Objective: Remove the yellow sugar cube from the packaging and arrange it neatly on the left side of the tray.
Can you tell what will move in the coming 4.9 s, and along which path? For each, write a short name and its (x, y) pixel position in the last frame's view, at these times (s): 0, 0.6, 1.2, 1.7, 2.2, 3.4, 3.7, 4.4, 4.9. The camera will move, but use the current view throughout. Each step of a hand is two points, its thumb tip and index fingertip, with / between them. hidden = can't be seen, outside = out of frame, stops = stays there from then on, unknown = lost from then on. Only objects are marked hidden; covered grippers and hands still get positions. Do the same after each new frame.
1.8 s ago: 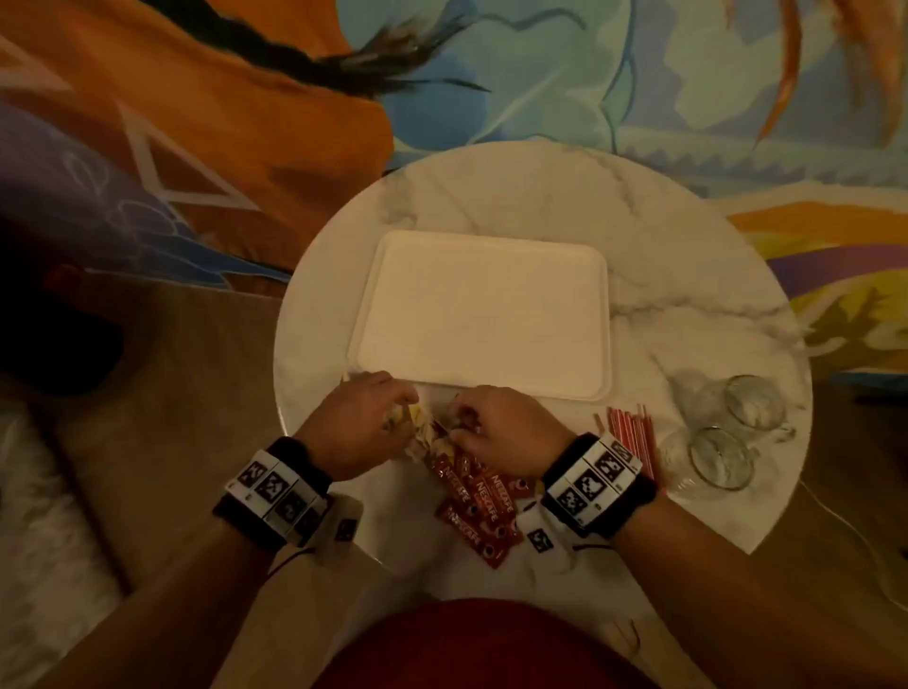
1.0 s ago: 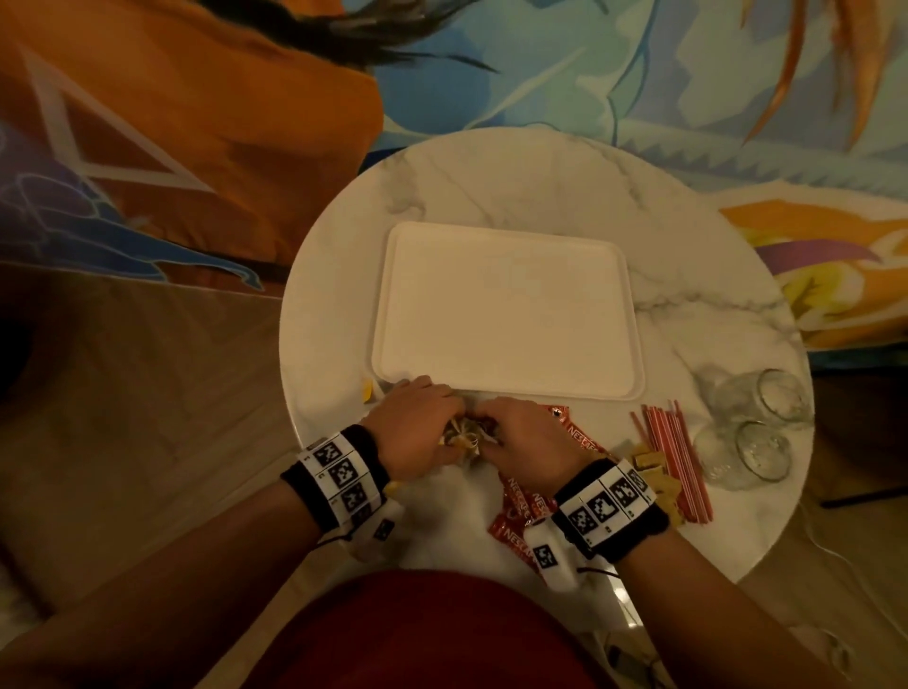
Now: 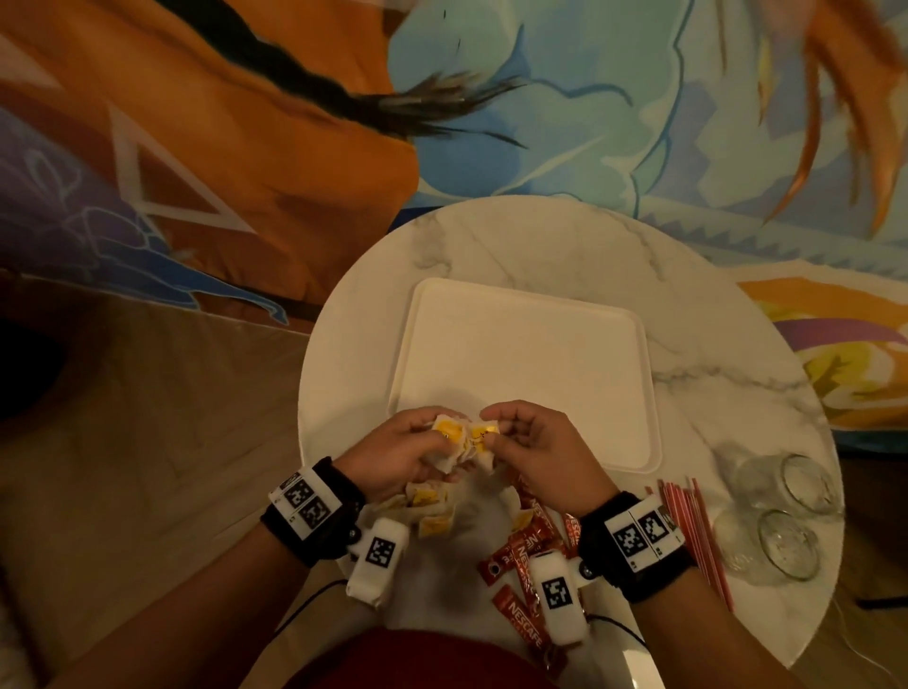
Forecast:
white sachet with yellow tag: (482, 440) (474, 417) (485, 394) (472, 400) (477, 398) (474, 346) (450, 299) (431, 285) (433, 278)
white sachet with yellow tag: hidden hidden hidden hidden hidden (432, 359) (409, 327) (411, 308) (445, 296)
left hand: (456, 445)/(472, 427) (446, 414)/(458, 402) (437, 406)/(450, 391) (459, 397)/(443, 396) (456, 400)/(438, 390) (425, 348)/(443, 349) (402, 334)/(404, 319) (404, 313)/(413, 311) (419, 309)/(426, 310)
right hand: (488, 437)/(480, 419) (481, 431)/(481, 436) (506, 406)/(500, 409) (493, 405)/(488, 407) (500, 391)/(506, 408) (474, 347)/(486, 362) (448, 299)/(458, 312) (437, 272)/(450, 281) (444, 303)/(445, 313)

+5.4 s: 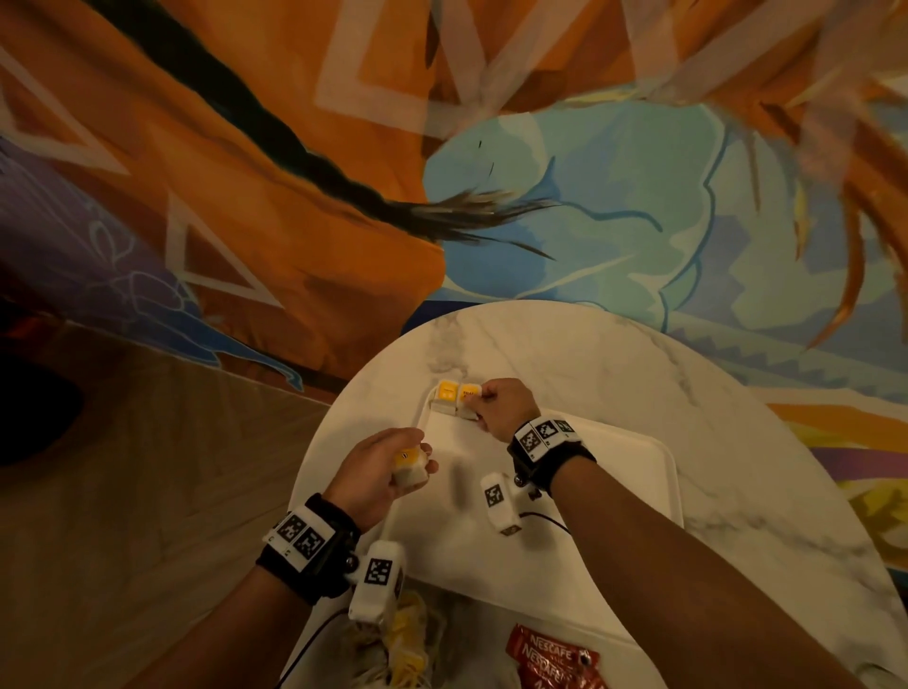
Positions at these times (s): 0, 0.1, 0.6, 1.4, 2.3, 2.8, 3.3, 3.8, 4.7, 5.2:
white sachet with yellow tag: (410, 462) (409, 460) (428, 454) (477, 411) (494, 400) stops
white sachet with yellow tag: hidden hidden hidden hidden hidden hidden (458, 435) (449, 426) (435, 417) (436, 412)
left hand: (418, 433)/(425, 434) (411, 443)/(422, 435) (432, 463)/(436, 436) (427, 446)/(435, 429) (457, 451)/(450, 423) (447, 444)/(453, 443) (462, 443)/(459, 427) (437, 425)/(438, 426) (408, 430)/(417, 411) (420, 394)/(440, 420)
right hand: (465, 396)/(476, 413) (464, 396)/(476, 412) (465, 393)/(480, 404) (477, 422)/(480, 426) (493, 400)/(508, 398) (488, 417)/(483, 408) (467, 443)/(472, 434) (452, 430)/(456, 447) (431, 416)/(428, 427) (444, 419)/(448, 423)

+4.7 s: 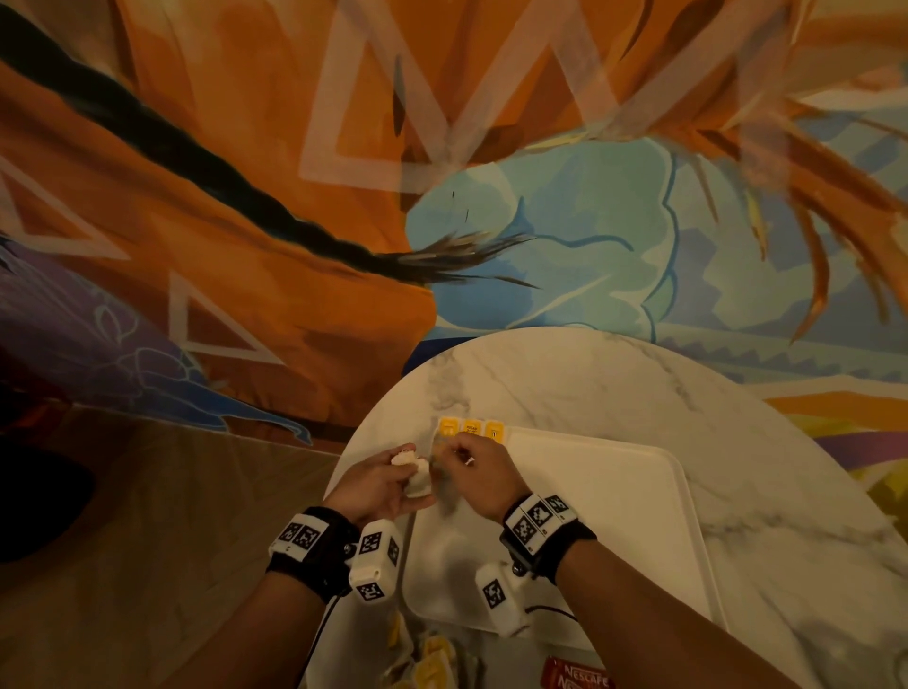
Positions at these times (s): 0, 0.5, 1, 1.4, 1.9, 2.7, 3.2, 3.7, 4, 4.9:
white sachet with yellow tag: hidden hidden (455, 468) (460, 472) (468, 451) stops
white sachet with yellow tag: hidden hidden hidden hidden (428, 471) (457, 484) (474, 486) (479, 479) (495, 452) (493, 446)
left hand: (417, 470)/(424, 451) (425, 434)/(448, 457) (449, 462)/(454, 450) (457, 484)/(460, 462) (430, 483)/(440, 460) (448, 470)/(460, 475) (459, 488)/(468, 472) (473, 494)/(474, 488) (458, 470)/(457, 462) (454, 464)/(468, 449)
right hand: (438, 454)/(437, 465) (451, 455)/(456, 459) (477, 469)/(467, 468) (464, 469)/(464, 476) (471, 447)/(475, 452) (469, 475)/(460, 472) (480, 487)/(474, 484) (484, 488)/(486, 503) (501, 456)/(502, 477) (492, 463)/(486, 454)

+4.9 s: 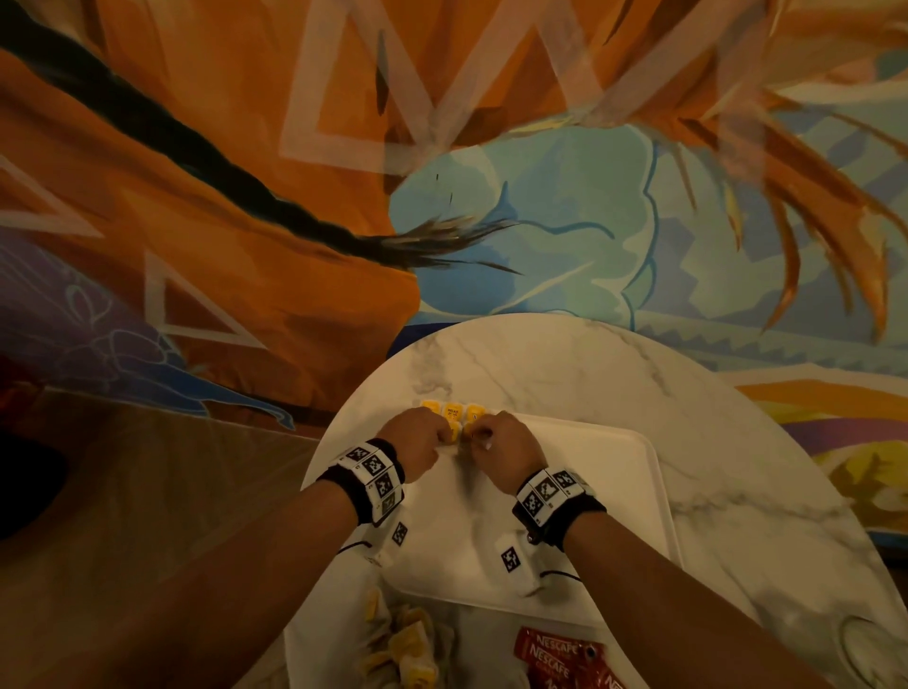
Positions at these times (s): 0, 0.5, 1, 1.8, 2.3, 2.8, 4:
white sachet with yellow tag: hidden hidden hidden hidden (460, 573) (454, 538) (417, 456)
white sachet with yellow tag: hidden hidden hidden hidden hidden (428, 507) (361, 479)
left hand: (434, 445)/(449, 431) (425, 457)/(431, 434) (411, 642)/(421, 588) (397, 635)/(428, 595) (452, 604)/(470, 568) (447, 555)/(463, 539) (382, 483)/(393, 487)
right hand: (471, 444)/(465, 436) (468, 449)/(471, 428) (440, 641)/(427, 589) (435, 649)/(431, 642) (458, 574)/(448, 560) (462, 541)/(460, 521) (423, 456)/(430, 462)

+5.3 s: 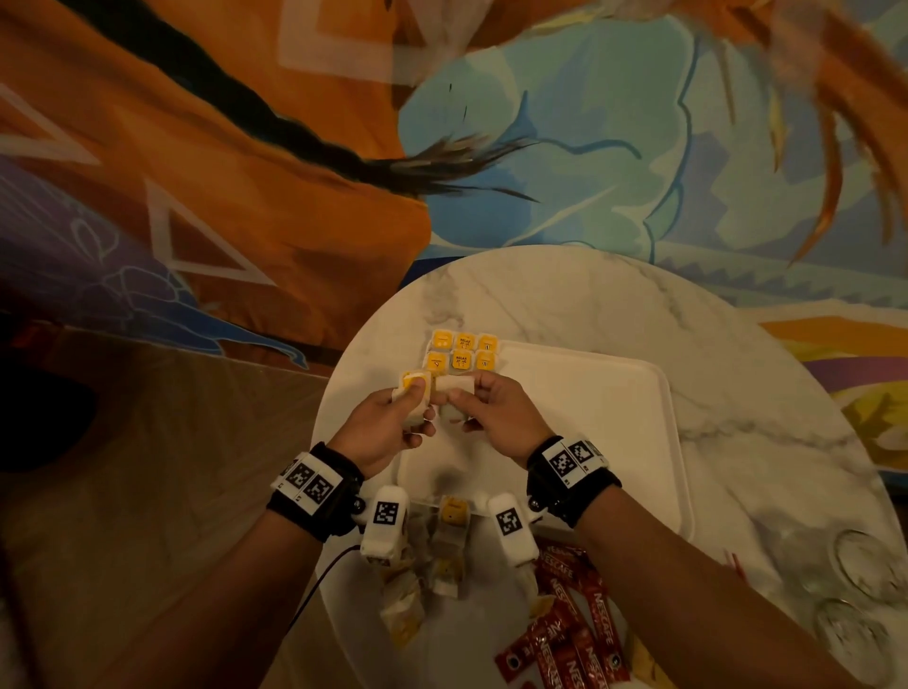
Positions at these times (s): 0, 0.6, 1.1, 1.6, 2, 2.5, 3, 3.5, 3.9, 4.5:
white sachet with yellow tag: (454, 388) (464, 424) (467, 435) (477, 406) (459, 397) (471, 384) (455, 379) hidden hidden hidden
white sachet with yellow tag: hidden hidden hidden hidden hidden hidden (410, 409) (428, 396) (435, 400) (431, 403)
left hand: (420, 380)/(442, 401) (443, 380)/(453, 380) (453, 397)/(459, 389) (449, 391)/(450, 380) (452, 391)/(451, 384) (438, 393)/(439, 386) (415, 396)/(429, 387) (426, 396)/(443, 391) (432, 390)/(439, 385) (431, 379)/(439, 386)
right hand: (453, 392)/(450, 387) (465, 410)/(452, 406) (469, 425)/(453, 425) (482, 398)/(478, 403) (468, 390)/(456, 398) (479, 386)/(478, 396) (460, 379)/(458, 380) (447, 377)/(437, 383) (458, 385)/(454, 377) (453, 398)/(448, 387)

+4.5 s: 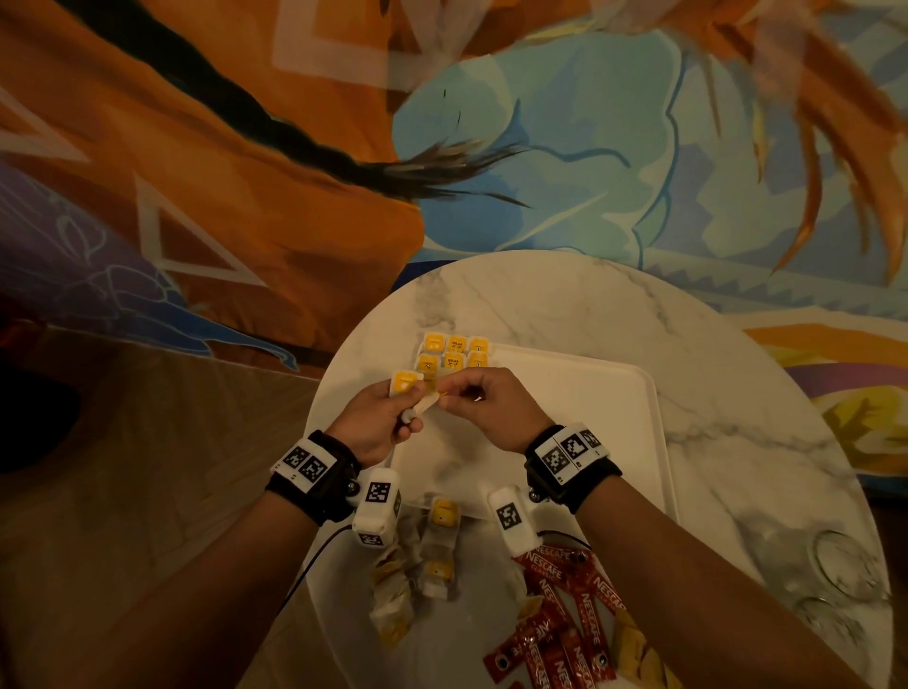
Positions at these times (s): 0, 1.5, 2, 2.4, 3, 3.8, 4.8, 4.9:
white sachet with yellow tag: (423, 405) (441, 402) (449, 415) (477, 404) (472, 394) hidden hidden hidden
white sachet with yellow tag: (404, 384) (413, 386) (420, 396) (409, 395) (410, 395) (424, 407) stops
left hand: (423, 381)/(430, 388) (438, 391)/(446, 392) (443, 394)/(451, 397) (424, 414)/(436, 398) (417, 402)/(430, 401) (426, 430)/(437, 420) (404, 421)/(403, 402) (406, 419)/(404, 398)
right hand: (444, 400)/(439, 389) (461, 390)/(452, 389) (455, 397)/(451, 390) (476, 401)/(471, 404) (475, 390)/(469, 391) (432, 389)/(430, 407) (422, 397)/(429, 394) (431, 391)/(437, 385)

